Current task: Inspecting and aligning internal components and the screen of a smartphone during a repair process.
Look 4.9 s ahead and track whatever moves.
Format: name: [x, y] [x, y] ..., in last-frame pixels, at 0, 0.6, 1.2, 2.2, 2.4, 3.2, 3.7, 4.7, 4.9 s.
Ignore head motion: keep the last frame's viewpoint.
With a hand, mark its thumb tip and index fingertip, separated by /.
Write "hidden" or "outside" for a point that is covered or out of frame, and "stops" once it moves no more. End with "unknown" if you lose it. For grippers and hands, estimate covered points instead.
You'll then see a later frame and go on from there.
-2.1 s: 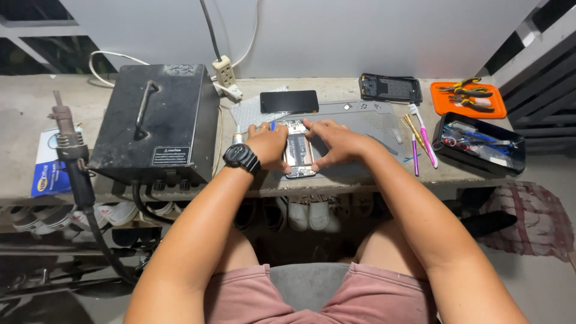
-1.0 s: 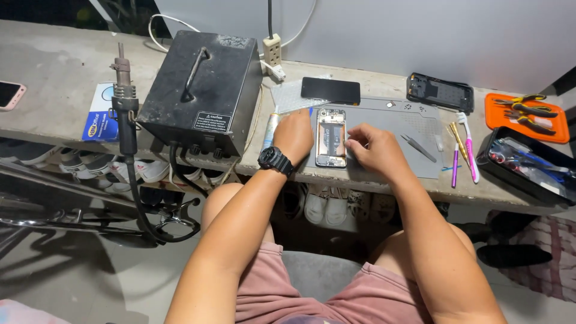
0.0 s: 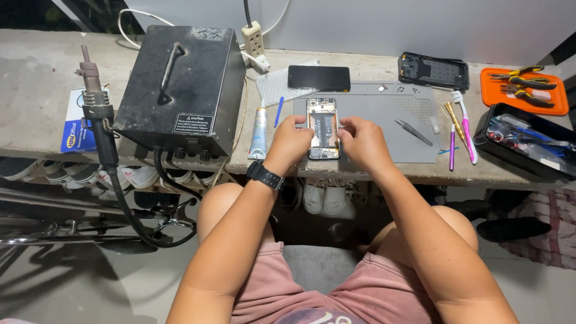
opened smartphone with exposed battery: [323, 129] [325, 125] [328, 114] [324, 121] [320, 119] [296, 119] [300, 118] [308, 118] [308, 118]
black phone midframe: [433, 71] [433, 71] [435, 68] [437, 57] [416, 50] [351, 91] [344, 102] [340, 125] [337, 132]
left hand: [314, 133]/[306, 121] [328, 126]/[313, 120] [325, 118]/[326, 106] [316, 126]/[312, 117] [315, 122]/[315, 109] [293, 119]/[290, 110] [298, 117]/[296, 105] [304, 116]/[303, 99] [304, 116]/[302, 98]
right hand: [342, 134]/[341, 123] [344, 134]/[342, 122] [429, 84]/[426, 79] [432, 72]/[428, 77] [408, 70]/[408, 78] [368, 89]/[364, 87] [361, 91]/[355, 92] [332, 110]/[330, 104] [333, 116]/[324, 113]

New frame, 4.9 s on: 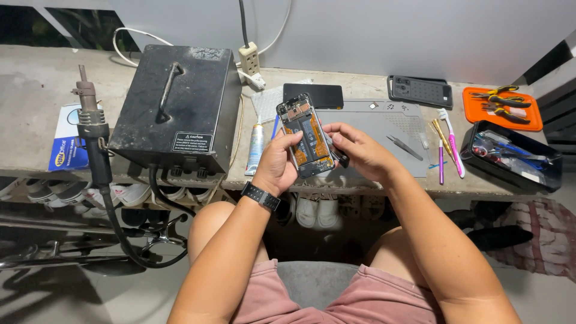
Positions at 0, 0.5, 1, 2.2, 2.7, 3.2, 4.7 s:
opened smartphone with exposed battery: [306, 136] [296, 133] [294, 133] [292, 134] [292, 132] [291, 132] [296, 135]
black phone midframe: [337, 150] [338, 122] [340, 120] [300, 125] [296, 126] [299, 123] [296, 130]
left hand: [302, 134]/[300, 117] [295, 130]/[295, 117] [296, 130]/[290, 126] [268, 121]/[293, 107] stops
right hand: [332, 135]/[322, 131] [352, 125]/[337, 105] [359, 125]/[343, 93] [304, 148]/[292, 115] [300, 149]/[296, 110] [298, 149]/[294, 115] [294, 159]/[284, 134]

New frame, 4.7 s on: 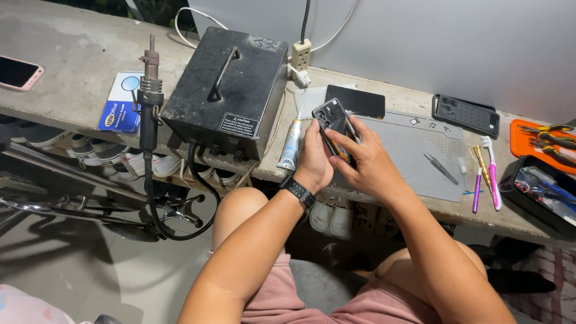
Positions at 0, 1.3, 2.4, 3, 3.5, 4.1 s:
opened smartphone with exposed battery: [337, 137] [356, 156] [356, 164] [355, 164] [352, 163] [356, 170]
black phone midframe: [338, 131] [357, 156] [356, 164] [355, 164] [352, 163] [356, 170]
left hand: [313, 115]/[333, 111] [338, 121]/[348, 125] [358, 121]/[354, 126] [344, 127]/[354, 130] [339, 127]/[351, 132] [363, 129]/[362, 134]
right hand: [332, 159]/[328, 133] [387, 109]/[373, 117] [369, 124]/[364, 133] [367, 119]/[361, 129] [368, 122]/[368, 131] [361, 129]/[360, 136]

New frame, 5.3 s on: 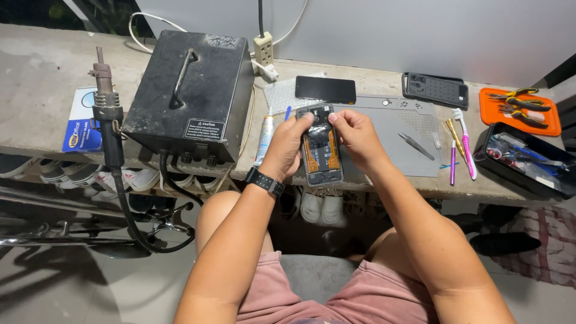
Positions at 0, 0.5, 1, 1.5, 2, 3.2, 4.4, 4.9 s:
opened smartphone with exposed battery: [320, 145] [319, 146] [320, 145] [329, 140] [332, 139] [318, 129] [327, 112] [324, 107]
black phone midframe: [320, 145] [319, 146] [320, 145] [329, 140] [332, 139] [318, 129] [327, 112] [324, 107]
left hand: [317, 115]/[319, 115] [319, 124]/[319, 119] [320, 124]/[319, 118] [322, 120]/[329, 114] [322, 114]/[328, 108] [298, 116]/[300, 109] [310, 117]/[318, 115] [312, 120]/[318, 124]
right hand: [329, 114]/[327, 123] [328, 116]/[327, 126] [323, 120]/[323, 125] [338, 115]/[338, 121] [342, 112]/[342, 119] [333, 115]/[331, 120] [342, 112]/[339, 115] [342, 112]/[338, 116]

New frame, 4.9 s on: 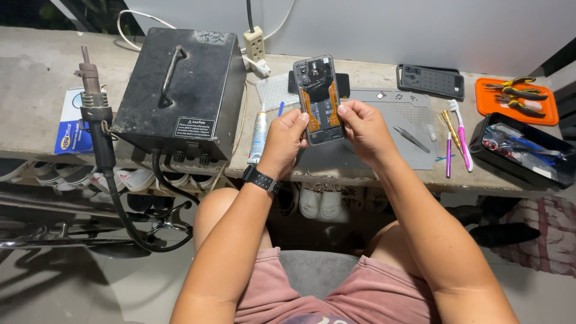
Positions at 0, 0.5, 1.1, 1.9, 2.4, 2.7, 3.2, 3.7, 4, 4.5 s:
opened smartphone with exposed battery: [320, 101] [314, 104] [313, 92] [312, 84] [315, 80] [303, 97] [286, 104] [294, 103] [297, 102] [295, 113]
black phone midframe: [320, 101] [314, 104] [313, 92] [312, 84] [315, 80] [303, 97] [287, 104] hidden hidden hidden
left hand: [307, 114]/[314, 118] [300, 109]/[304, 117] [303, 113]/[310, 115] [304, 110]/[306, 123] [312, 120]/[318, 119] [297, 95]/[308, 89] [284, 93]/[297, 95] [296, 92]/[290, 94] [288, 90]/[292, 94] [289, 97]/[295, 101]
right hand: [337, 106]/[333, 110] [334, 110]/[331, 113] [335, 109]/[331, 112] [329, 117]/[327, 115] [332, 117]/[328, 113] [325, 125]/[320, 123] [301, 140]/[304, 122] [321, 125]/[321, 119] [326, 126]/[326, 120] [308, 137]/[313, 129]

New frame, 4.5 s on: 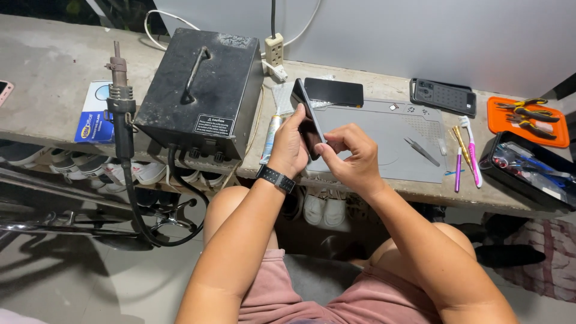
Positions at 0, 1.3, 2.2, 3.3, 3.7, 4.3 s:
opened smartphone with exposed battery: [309, 119] [337, 119] [334, 127] [338, 128] [342, 136] [352, 130]
left hand: [303, 103]/[308, 108] [328, 118]/[326, 106] [322, 105]/[325, 96] [326, 105]/[331, 99] [325, 107]/[333, 99] [344, 137]/[348, 122]
right hand: [321, 143]/[326, 136] [360, 108]/[356, 99] [353, 114]/[351, 108] [361, 109]/[357, 104] [369, 105]/[364, 101] [374, 104]/[369, 101]

